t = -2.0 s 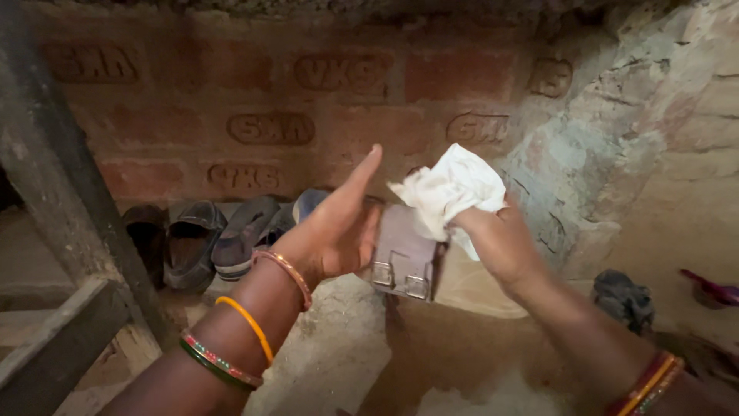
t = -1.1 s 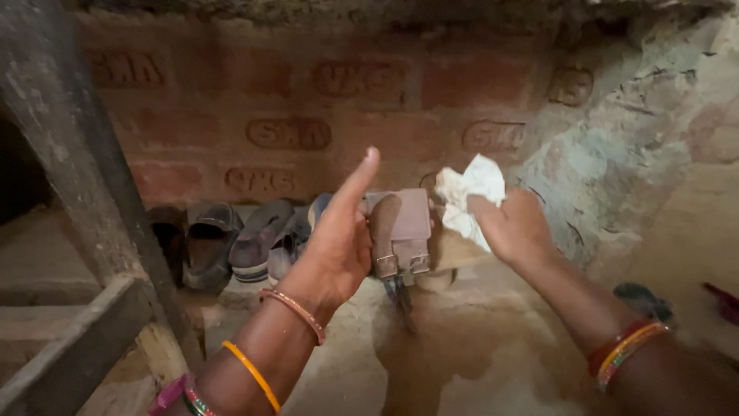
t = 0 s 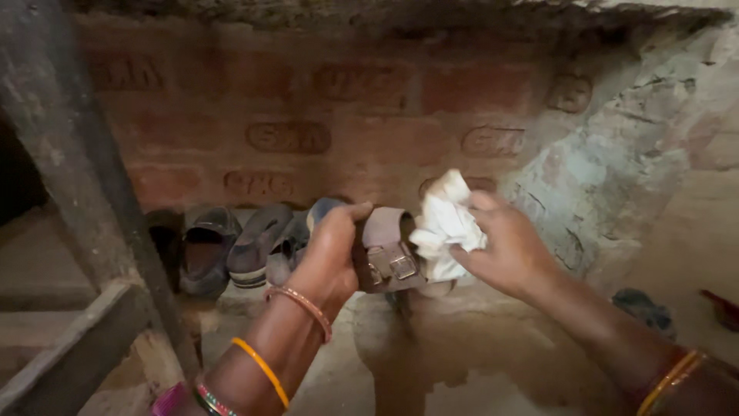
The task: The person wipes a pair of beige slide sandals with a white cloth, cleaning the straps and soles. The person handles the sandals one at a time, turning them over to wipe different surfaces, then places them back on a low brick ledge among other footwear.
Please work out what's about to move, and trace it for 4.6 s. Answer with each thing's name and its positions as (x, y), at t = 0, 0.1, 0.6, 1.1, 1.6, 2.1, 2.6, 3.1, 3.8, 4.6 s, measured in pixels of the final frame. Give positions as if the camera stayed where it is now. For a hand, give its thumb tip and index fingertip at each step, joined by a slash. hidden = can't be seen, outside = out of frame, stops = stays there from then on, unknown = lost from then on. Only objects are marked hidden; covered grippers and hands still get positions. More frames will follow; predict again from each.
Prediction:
beige buckled slide sandal: (406, 248) (415, 248) (405, 231) (437, 169) (384, 227) (397, 244) (413, 243) (407, 248) (432, 223) (407, 198)
white cloth: (447, 226) (433, 236) (452, 261) (457, 227) (463, 233) (463, 195) (468, 226) (454, 168) (516, 140) (479, 189)
left hand: (372, 203)/(389, 210) (374, 197)/(386, 208) (395, 192)/(406, 199) (448, 158)/(425, 113) (378, 163)/(384, 156) (427, 176)/(411, 164) (451, 194)/(427, 169) (422, 158)/(415, 162) (430, 128)/(416, 129) (382, 92)/(402, 112)
right hand: (450, 254)/(450, 226) (429, 251)/(417, 234) (453, 249)/(446, 246) (467, 178)/(448, 174) (463, 171)/(454, 178) (447, 182)/(441, 181) (460, 195)/(467, 193) (459, 179)/(454, 171) (501, 150)/(517, 124) (473, 179)/(475, 180)

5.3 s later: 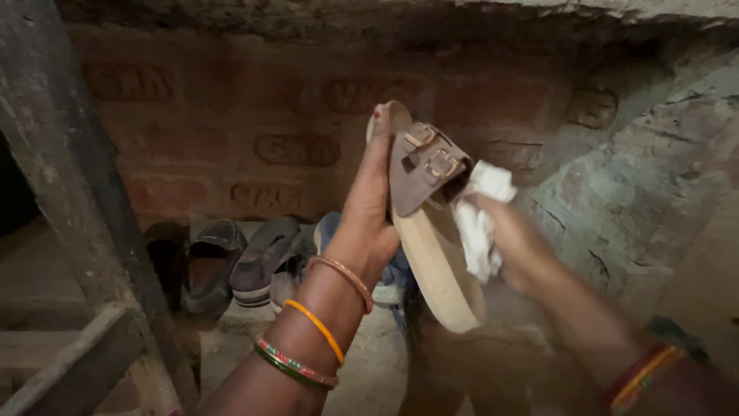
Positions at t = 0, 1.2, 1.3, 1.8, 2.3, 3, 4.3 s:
beige buckled slide sandal: (427, 217) (414, 253) (430, 265) (385, 207) (443, 258) (445, 264) (412, 248)
white cloth: (482, 217) (449, 194) (452, 167) (423, 270) (482, 139) (476, 174) (462, 179)
left hand: (376, 116)/(400, 110) (395, 157)/(411, 178) (413, 165)/(423, 178) (362, 153)/(398, 177) (443, 180)/(414, 190) (478, 250)/(432, 198) (368, 185)/(386, 204)
right hand: (477, 202)/(457, 215) (444, 207)/(453, 172) (442, 182)/(457, 140) (442, 316)/(432, 268) (467, 148)/(465, 143) (461, 161)/(450, 166) (449, 174)/(444, 178)

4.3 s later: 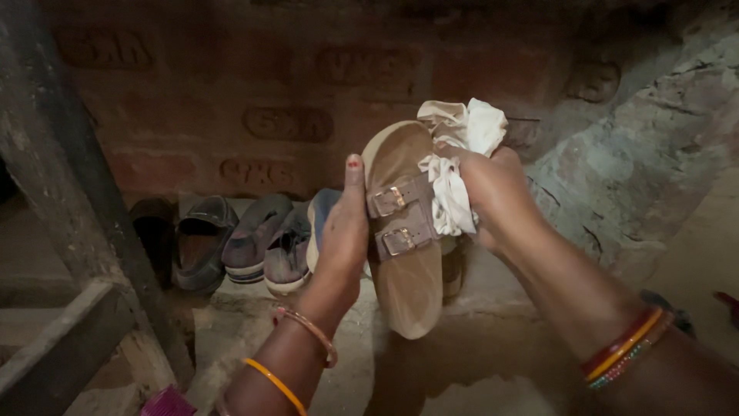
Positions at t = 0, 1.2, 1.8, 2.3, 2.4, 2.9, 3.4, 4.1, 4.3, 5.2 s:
beige buckled slide sandal: (406, 225) (357, 202) (333, 200) (354, 215) (362, 216) (404, 221) (332, 177) (339, 202) (403, 227) (418, 246)
white cloth: (460, 153) (447, 187) (421, 207) (430, 195) (441, 196) (416, 102) (346, 238) (342, 271) (391, 123) (396, 150)
left hand: (359, 159)/(380, 179) (263, 176)/(305, 158) (291, 163)/(336, 175) (323, 176)/(366, 186) (329, 174)/(374, 187) (371, 167)/(400, 174) (307, 162)/(353, 163) (318, 169)/(366, 187) (377, 174)/(403, 185) (400, 190)/(420, 198)
right hand: (446, 147)/(441, 152) (444, 187)/(442, 171) (419, 198)/(411, 192) (433, 180)/(421, 170) (443, 178)/(435, 177) (383, 116)/(413, 94) (382, 268)/(366, 212) (373, 280)/(360, 233) (400, 160)/(397, 123) (411, 181)/(400, 151)

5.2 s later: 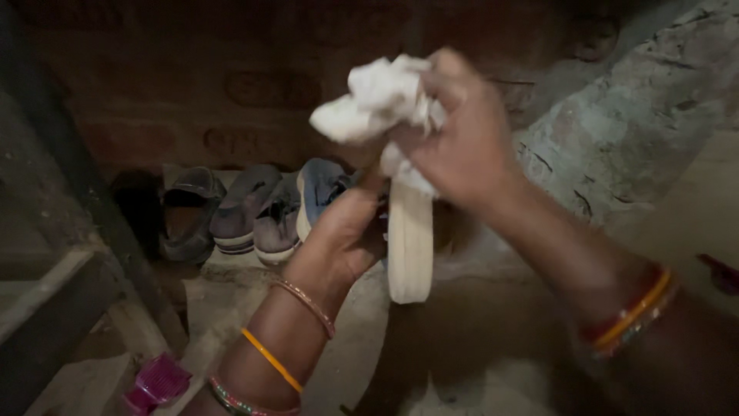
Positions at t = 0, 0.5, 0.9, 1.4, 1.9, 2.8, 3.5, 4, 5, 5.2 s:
beige buckled slide sandal: (409, 208) (389, 200) (425, 172) (407, 137) (304, 157) (305, 120) (310, 147) (363, 181) (364, 154) (352, 139)
white cloth: (383, 104) (359, 112) (470, 38) (501, 55) (373, 186) (340, 53) (359, 123) (345, 78) (422, 87) (444, 103)
left hand: (389, 147)/(411, 158) (368, 135)/(400, 154) (423, 146)/(424, 149) (361, 114)/(417, 134) (250, 112)/(305, 106) (266, 107)/(303, 100) (267, 133)/(318, 126) (322, 126)/(362, 131) (344, 111)/(372, 119) (329, 100)/(361, 107)
right hand: (401, 137)/(388, 105) (400, 151)/(378, 97) (479, 6)/(481, 8) (468, 28)/(440, 26) (367, 191)/(371, 181) (332, 97)/(342, 88) (360, 155)/(358, 120) (366, 127)/(377, 87) (427, 107)/(421, 99) (445, 107)/(437, 106)

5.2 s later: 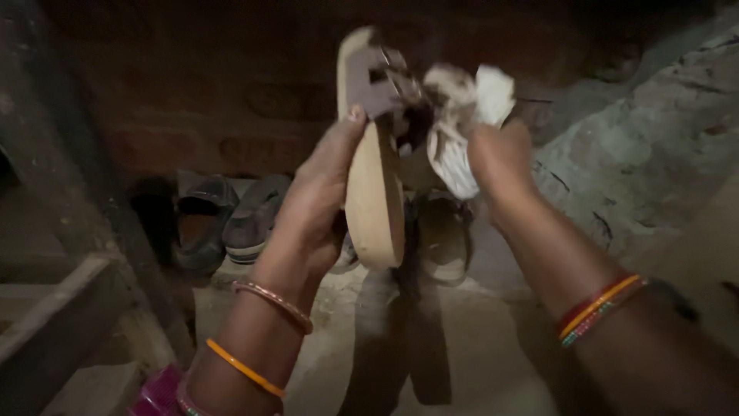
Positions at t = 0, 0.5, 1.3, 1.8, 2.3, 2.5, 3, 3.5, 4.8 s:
beige buckled slide sandal: (374, 150) (374, 147) (382, 188) (397, 180) (398, 174) (396, 176) (320, 140) (300, 138) (357, 174)
white cloth: (465, 118) (463, 81) (410, 115) (428, 90) (444, 94) (457, 111) (400, 168) (400, 213) (429, 221)
beige buckled slide sandal: (442, 237) (442, 237) (442, 237) (442, 237) (442, 237) (442, 237) (442, 237) hidden (452, 221)
left hand: (355, 112)/(384, 119) (347, 112)/(388, 126) (363, 135)/(393, 138) (382, 144)/(399, 147) (374, 139)/(397, 141) (379, 143)/(382, 135) (274, 118)/(330, 112) (292, 131)/(284, 120) (343, 150)/(361, 158)
right hand: (466, 122)/(458, 120) (453, 67)/(445, 75) (374, 150)/(402, 133) (412, 98)/(423, 115) (427, 99)/(431, 102) (456, 99)/(453, 109) (400, 160)/(392, 171) (387, 196)/(388, 225) (414, 221)/(433, 218)

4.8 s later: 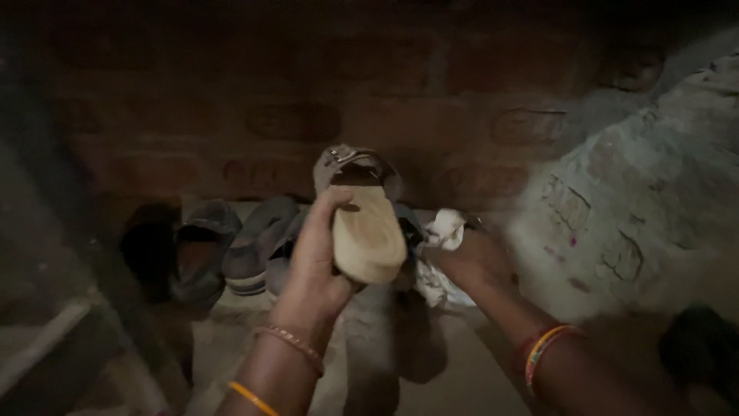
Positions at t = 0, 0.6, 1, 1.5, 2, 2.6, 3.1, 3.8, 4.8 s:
beige buckled slide sandal: (360, 214) (381, 201) (409, 200) (431, 214) (456, 209) (452, 232) (448, 251) (441, 262) (441, 262)
white cloth: (442, 254) (432, 269) (455, 242) (477, 248) (495, 262) (503, 251) (507, 257) (478, 264) (464, 259)
beige buckled slide sandal: (468, 260) (465, 264) (453, 282) (478, 279) (498, 285) (522, 283) (518, 285) (500, 260) (500, 260)
blue sneaker with white sole: (337, 236) (337, 236) (337, 236) (337, 236) (337, 236) (337, 236) (337, 236) (333, 234) (327, 218)
blue sneaker with white sole: (405, 229) (405, 229) (405, 229) (405, 229) (405, 229) (405, 229) (405, 229) (379, 237) (380, 248)
left hand: (343, 190)/(365, 194) (365, 188)/(380, 188) (387, 177)/(414, 182) (404, 193)/(422, 200) (424, 194)/(445, 199) (424, 212)/(431, 224) (437, 226)/(426, 236) (418, 245)/(406, 227) (360, 234)/(317, 221)
right hand: (425, 255)/(445, 250) (412, 256)/(432, 244) (433, 239)/(457, 233) (464, 227)/(470, 222) (496, 236)/(492, 239) (499, 233)/(486, 240) (486, 229)/(504, 241) (461, 256)/(472, 245) (443, 244)/(455, 246)

